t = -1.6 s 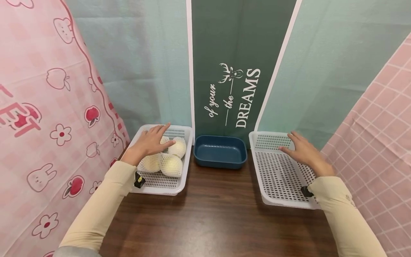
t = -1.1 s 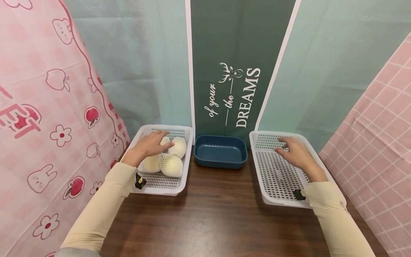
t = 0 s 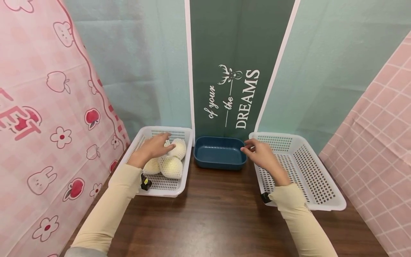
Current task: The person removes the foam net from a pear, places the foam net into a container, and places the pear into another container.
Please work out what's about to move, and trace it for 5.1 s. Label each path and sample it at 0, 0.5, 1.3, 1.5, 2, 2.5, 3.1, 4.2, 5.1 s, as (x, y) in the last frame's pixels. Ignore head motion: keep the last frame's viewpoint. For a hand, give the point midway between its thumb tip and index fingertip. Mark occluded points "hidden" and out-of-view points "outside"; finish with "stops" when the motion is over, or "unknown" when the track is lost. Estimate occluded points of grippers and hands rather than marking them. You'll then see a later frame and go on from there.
left hand: (175, 141) (176, 140) (178, 139) (179, 139) (179, 138) (179, 139) (180, 141) (183, 146) (184, 148)
right hand: (248, 147) (235, 150) (210, 158) (205, 159) (195, 160) (191, 161) (189, 163) stops

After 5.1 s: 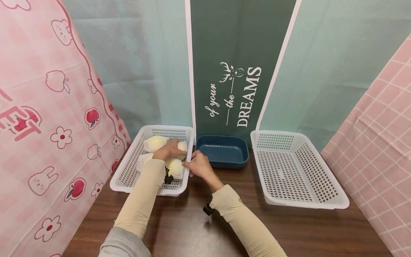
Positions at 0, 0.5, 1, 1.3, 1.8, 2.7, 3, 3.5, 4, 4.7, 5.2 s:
yellow pear: (180, 148) (181, 147) (180, 145) (180, 143) (181, 141) (183, 135) (186, 134) (192, 133) (199, 134) (207, 138) (211, 143)
white foam net: (180, 148) (181, 147) (180, 145) (180, 143) (181, 140) (184, 135) (186, 133) (193, 132) (199, 133) (208, 137) (212, 142)
left hand: (185, 147) (186, 146) (186, 142) (185, 141) (186, 139) (189, 133) (191, 131) (198, 130) (204, 131) (213, 135) (218, 140)
right hand: (190, 162) (190, 162) (189, 163) (190, 163) (190, 162) (196, 156) (198, 149) (204, 140) (212, 137) (218, 139) (222, 144)

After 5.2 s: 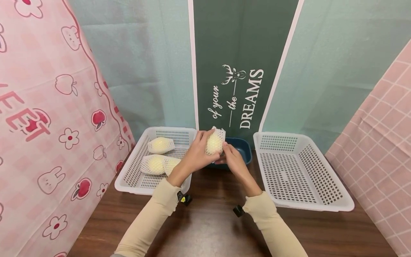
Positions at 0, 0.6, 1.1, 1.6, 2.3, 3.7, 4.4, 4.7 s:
left hand: (221, 141) (221, 145) (222, 144) (224, 148) (221, 147) stops
right hand: (225, 145) (229, 146) (231, 146) (233, 149) (233, 149) (239, 143) stops

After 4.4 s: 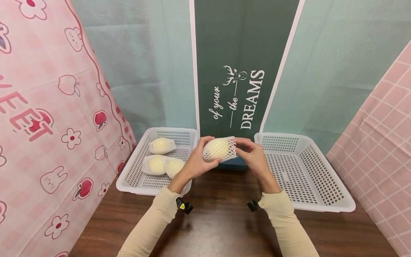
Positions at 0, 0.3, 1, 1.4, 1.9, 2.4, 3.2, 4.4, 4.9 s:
yellow pear: (218, 149) (218, 150) (219, 151) (221, 150) (223, 150) (226, 149) (229, 150) (235, 148) (237, 147)

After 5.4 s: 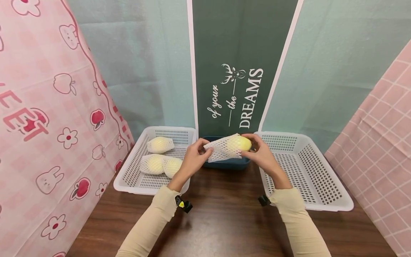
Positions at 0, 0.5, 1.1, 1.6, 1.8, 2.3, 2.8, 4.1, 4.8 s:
yellow pear: (240, 144) (244, 143) (249, 141) (253, 140) (254, 141) (259, 141) (261, 140) (268, 139) (268, 142)
white foam net: (223, 148) (224, 148) (224, 148) (225, 147) (226, 146) (228, 145) (231, 145) (236, 144) (238, 145)
left hand: (216, 149) (215, 148) (216, 148) (217, 148) (218, 148) (220, 149) (223, 148) (231, 149) (235, 149)
right hand: (246, 145) (249, 143) (254, 140) (259, 139) (261, 138) (265, 138) (268, 137) (275, 136) (275, 139)

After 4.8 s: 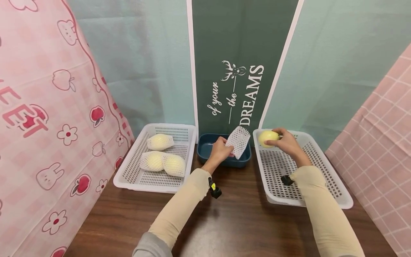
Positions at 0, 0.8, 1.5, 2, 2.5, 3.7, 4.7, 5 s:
yellow pear: (268, 139) (268, 140) (267, 142) (268, 143) (267, 147) (266, 151) stops
white foam net: (238, 142) (235, 144) (235, 148) stops
left hand: (235, 146) (233, 148) (234, 150) (231, 152) (231, 156) (232, 158) (229, 156) (228, 154)
right hand: (275, 137) (274, 138) (273, 139) (274, 140) (272, 145) (271, 147) (273, 144) (273, 141)

